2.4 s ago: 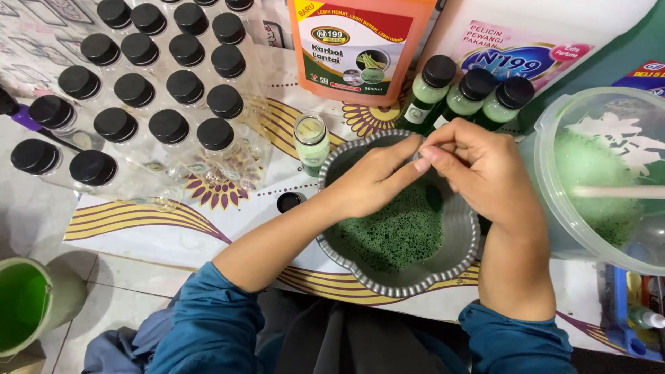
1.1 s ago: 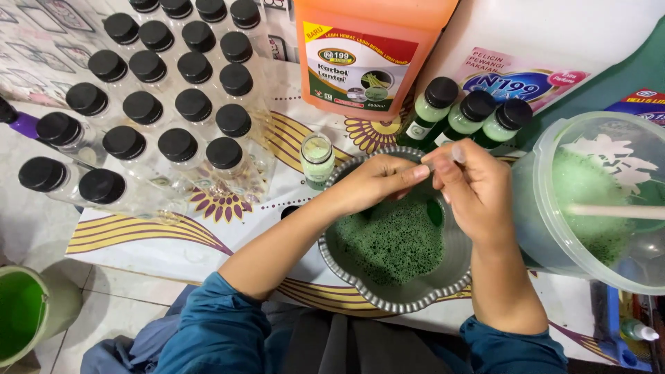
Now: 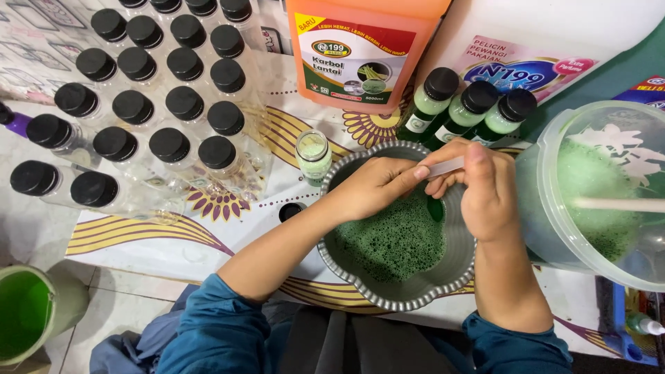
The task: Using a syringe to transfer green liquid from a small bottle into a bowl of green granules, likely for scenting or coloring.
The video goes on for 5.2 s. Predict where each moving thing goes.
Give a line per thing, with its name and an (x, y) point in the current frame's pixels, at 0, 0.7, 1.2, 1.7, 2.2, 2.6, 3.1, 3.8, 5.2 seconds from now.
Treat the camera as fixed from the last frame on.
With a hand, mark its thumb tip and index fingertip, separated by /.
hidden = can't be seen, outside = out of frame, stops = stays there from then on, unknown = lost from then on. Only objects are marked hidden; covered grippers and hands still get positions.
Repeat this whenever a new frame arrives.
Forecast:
clear plastic syringe with tube tip: (428, 171) (408, 187) (452, 175) (434, 160) (391, 152) (391, 155) (384, 164) (374, 169) (456, 180)
left hand: (425, 168)/(402, 198) (411, 165)/(423, 147) (332, 206)/(347, 180) (318, 143)/(320, 131) (325, 150)/(332, 139) (326, 155)/(337, 135) (328, 156)/(339, 136) (333, 160)/(343, 143) (341, 176)/(330, 115)
right hand: (481, 143)/(425, 166) (489, 169)/(402, 171) (589, 161)/(447, 159) (569, 166)/(432, 149) (490, 146)/(380, 139) (495, 153)/(389, 143) (481, 186)/(387, 151) (420, 186)/(402, 172) (511, 170)/(489, 163)

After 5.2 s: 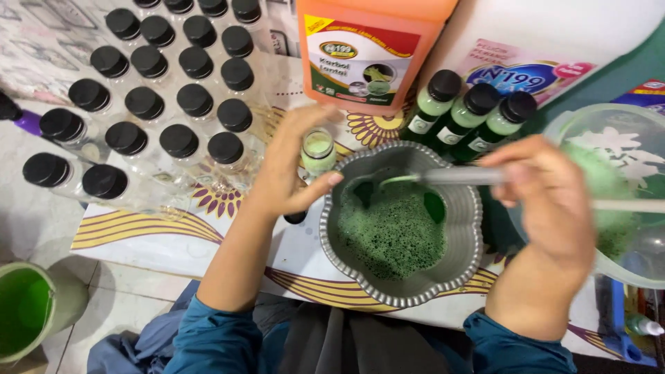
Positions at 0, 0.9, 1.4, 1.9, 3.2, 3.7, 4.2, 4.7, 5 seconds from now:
clear plastic syringe with tube tip: (457, 177) (419, 173) (420, 169) (430, 155) (417, 160) (421, 169) (411, 171) (441, 171) (465, 177)
left hand: (341, 172)/(331, 110) (419, 181)/(425, 174) (435, 175)/(417, 186) (429, 155)/(436, 159) (415, 140)/(409, 185) (424, 152)/(412, 193) (423, 165)/(416, 138) (353, 187)/(356, 168) (338, 154)/(336, 144)
right hand: (512, 167)/(490, 159) (432, 173)/(426, 171) (439, 171)/(441, 161) (428, 149)/(415, 152) (471, 153)/(424, 146) (486, 142)/(407, 156) (480, 154)/(410, 146) (576, 151)/(441, 152) (631, 200)/(463, 162)

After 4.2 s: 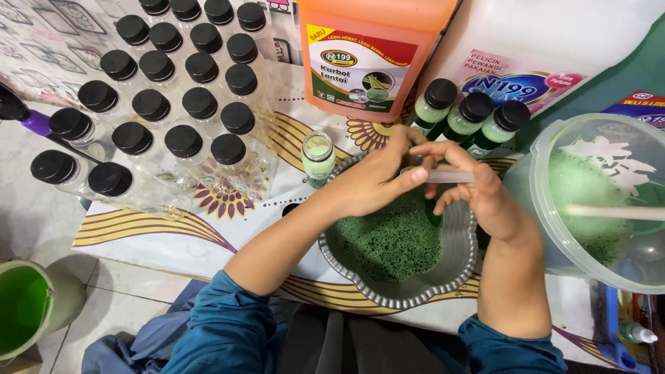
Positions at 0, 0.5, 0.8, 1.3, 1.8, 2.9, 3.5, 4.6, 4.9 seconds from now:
clear plastic syringe with tube tip: (418, 175) (447, 174) (472, 179) (404, 152) (396, 149) (372, 157) (416, 155) (418, 173) (428, 169)
left hand: (430, 168)/(423, 143) (360, 189)/(364, 171) (349, 155)/(347, 145) (345, 156)/(344, 140) (341, 157)/(347, 144) (336, 159)/(347, 141) (343, 162)/(317, 105) (413, 191)/(423, 173) (417, 179)/(443, 153)
right hand: (485, 159)/(417, 151) (578, 158)/(448, 157) (628, 203)/(471, 164) (512, 139)/(399, 140) (489, 126)/(388, 143) (414, 155)/(392, 152) (476, 174)/(449, 158) (430, 180)/(426, 151) (432, 168)/(429, 157)

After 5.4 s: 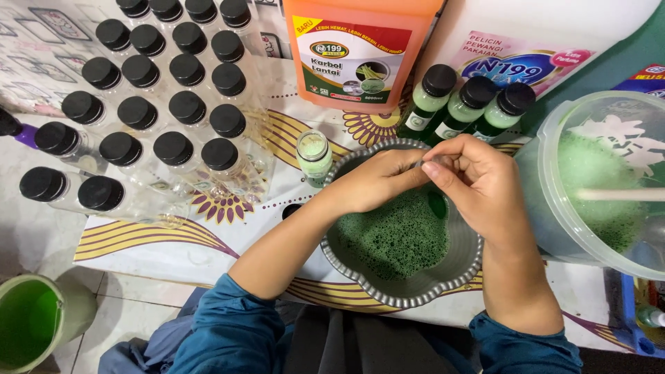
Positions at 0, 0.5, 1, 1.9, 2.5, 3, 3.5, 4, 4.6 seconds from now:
clear plastic syringe with tube tip: (424, 163) (435, 147) (443, 156) (440, 157) (427, 171) (422, 180) (454, 164) (451, 161) (390, 148)
left hand: (434, 168)/(430, 185) (433, 147)/(446, 143) (433, 154)/(401, 191) (431, 151)/(405, 194) (424, 148)/(422, 170) (432, 159)/(427, 182) (361, 178)/(358, 174) (313, 141)/(313, 129) (321, 154)/(324, 134)
right hand: (429, 165)/(426, 159) (435, 147)/(424, 147) (443, 152)/(426, 157) (440, 157)/(433, 153) (519, 160)/(421, 158) (487, 154)/(414, 178) (605, 146)/(448, 144) (593, 166)/(446, 151) (499, 142)/(390, 131)

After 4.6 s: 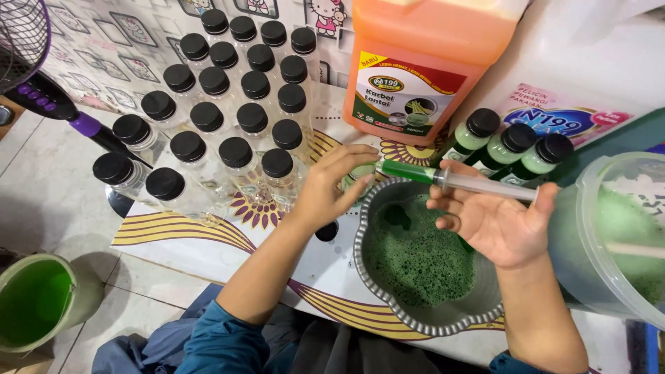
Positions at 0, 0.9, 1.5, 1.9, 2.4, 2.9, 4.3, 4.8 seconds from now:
clear plastic syringe with tube tip: (442, 179) (426, 191) (409, 192) (408, 188) (433, 193) (421, 198) (415, 172) (414, 168)
left hand: (371, 177)/(376, 159) (374, 176)/(378, 162) (375, 179)/(381, 166) (373, 171)/(380, 158) (379, 186)/(359, 135) (383, 188)/(384, 170) (406, 183)/(402, 168) (400, 180)/(402, 165)
right hand: (555, 185)/(444, 164) (512, 224)/(428, 182) (442, 220)/(431, 202) (439, 211)/(428, 195) (479, 216)/(458, 197) (457, 227)/(460, 209) (419, 173)/(441, 164) (412, 173)/(446, 161)

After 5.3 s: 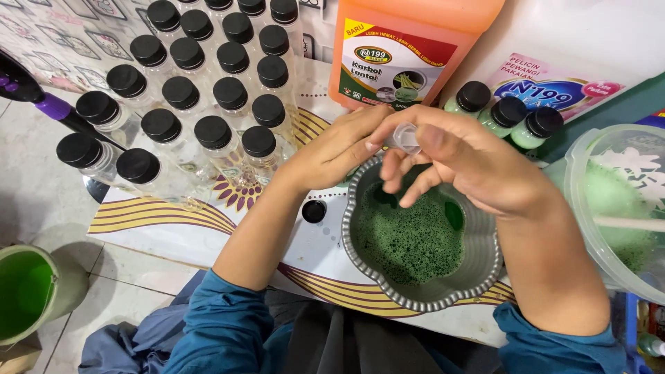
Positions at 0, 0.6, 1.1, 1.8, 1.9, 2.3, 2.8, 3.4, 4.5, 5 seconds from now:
clear plastic syringe with tube tip: (400, 138) (403, 128) (496, 135) (436, 180) (447, 185) (437, 194) (434, 192) (447, 179) (438, 177) (439, 177)
left hand: (378, 141)/(382, 143) (380, 139)/(407, 115) (389, 138)/(393, 127) (419, 191)/(433, 168) (418, 200)/(437, 176) (439, 208)/(439, 191) (450, 202)/(428, 205) (445, 185)/(429, 192) (445, 174)/(443, 133) (432, 209)/(434, 145)
right hand: (426, 129)/(376, 145) (447, 132)/(416, 139) (582, 141)/(531, 128) (456, 191)/(447, 172) (453, 194)/(441, 176) (449, 201)/(448, 191) (454, 201)/(458, 198) (470, 183)/(469, 174) (504, 176)/(420, 165) (520, 156)/(429, 168)

